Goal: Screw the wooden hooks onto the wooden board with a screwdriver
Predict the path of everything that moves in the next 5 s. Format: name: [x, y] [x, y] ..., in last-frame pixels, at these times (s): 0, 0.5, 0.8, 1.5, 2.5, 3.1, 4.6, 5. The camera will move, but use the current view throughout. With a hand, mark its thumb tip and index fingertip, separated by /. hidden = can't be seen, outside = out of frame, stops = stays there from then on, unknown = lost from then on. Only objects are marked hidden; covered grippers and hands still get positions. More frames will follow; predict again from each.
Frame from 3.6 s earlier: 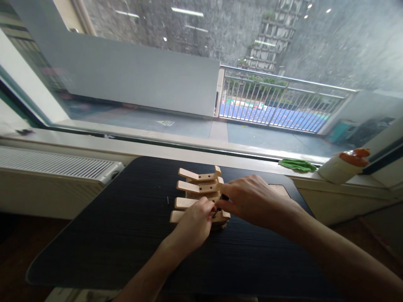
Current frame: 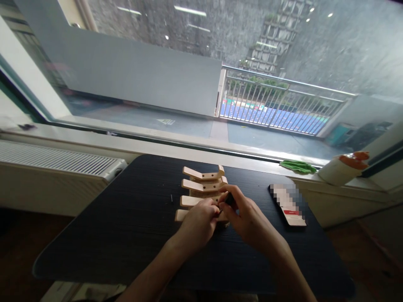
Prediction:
black-handled screwdriver: [229, 200] [231, 197] [232, 198] [230, 200] [230, 198] [227, 200] [222, 204] [217, 204]
left hand: [217, 217]/[221, 220] [215, 216]/[219, 218] [215, 215]/[220, 217] [218, 215]/[219, 218] [217, 216]/[218, 219] [218, 216]/[220, 216] [191, 223]/[183, 205] [194, 224]/[188, 206]
right hand: [227, 205]/[221, 194] [228, 203]/[224, 194] [232, 203]/[227, 195] [228, 207]/[221, 195] [234, 201]/[225, 191] [231, 203]/[218, 193] [228, 201]/[224, 196] [224, 199]/[218, 200]

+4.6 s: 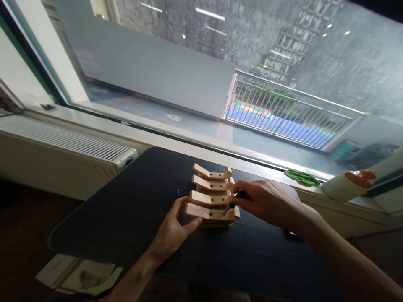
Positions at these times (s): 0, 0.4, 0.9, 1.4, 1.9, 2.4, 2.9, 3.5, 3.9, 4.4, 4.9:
left hand: [199, 217]/[192, 199] [202, 219]/[198, 201] [201, 219]/[199, 204] stops

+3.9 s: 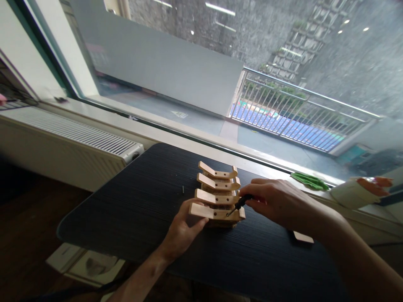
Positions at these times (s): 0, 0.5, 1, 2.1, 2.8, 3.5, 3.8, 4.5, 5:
right hand: [253, 201]/[240, 199] [252, 201]/[245, 201] [254, 203]/[240, 200] [251, 200]/[244, 197] [254, 202]/[241, 199] [258, 201]/[244, 200] [253, 203]/[249, 202] [254, 203]/[246, 201] [257, 203]/[244, 199]

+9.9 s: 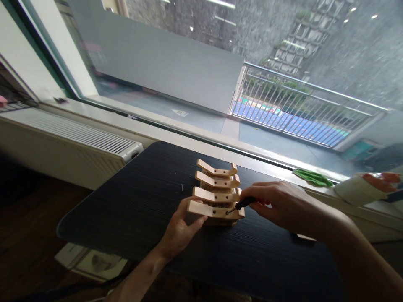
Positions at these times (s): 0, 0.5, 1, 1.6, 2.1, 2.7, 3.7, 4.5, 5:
black-handled screwdriver: [242, 204] [242, 201] [244, 205] [262, 201] [267, 203] [265, 202] [264, 200] [268, 202] [235, 186]
wooden board with hooks: [217, 193] [217, 193] [217, 195] [225, 216] [234, 225] [228, 221] [231, 223] [230, 220] [218, 235]
left hand: [204, 217]/[202, 203] [198, 220]/[198, 201] [197, 152]/[205, 158] [177, 195]/[189, 198] [175, 234]/[180, 222] [186, 195]/[195, 189] [238, 206]/[244, 198] [243, 205]/[244, 204] [219, 198]/[219, 196]
right hand: [256, 205]/[241, 201] [251, 201]/[243, 195] [253, 204]/[251, 206] [271, 200]/[264, 199] [278, 202]/[267, 200] [275, 201]/[266, 197] [272, 201]/[262, 198] [275, 203]/[263, 198] [245, 185]/[236, 184]

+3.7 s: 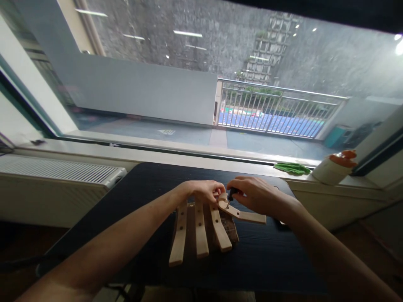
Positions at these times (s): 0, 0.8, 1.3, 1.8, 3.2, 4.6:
black-handled screwdriver: [231, 195] [235, 196] [206, 189] [199, 190] [203, 190] [210, 196]
wooden board with hooks: [208, 223] [208, 221] [195, 237] [190, 236] [192, 233] [202, 237]
left hand: [217, 207]/[223, 199] [223, 206]/[225, 205] [200, 204]/[201, 202] [191, 204]/[196, 202] [186, 197]/[186, 199] [198, 206]/[200, 204]
right hand: [237, 194]/[230, 194] [239, 195]/[231, 194] [214, 186]/[208, 187] [205, 187]/[202, 188] [209, 188]/[204, 190] [219, 196]/[218, 198]

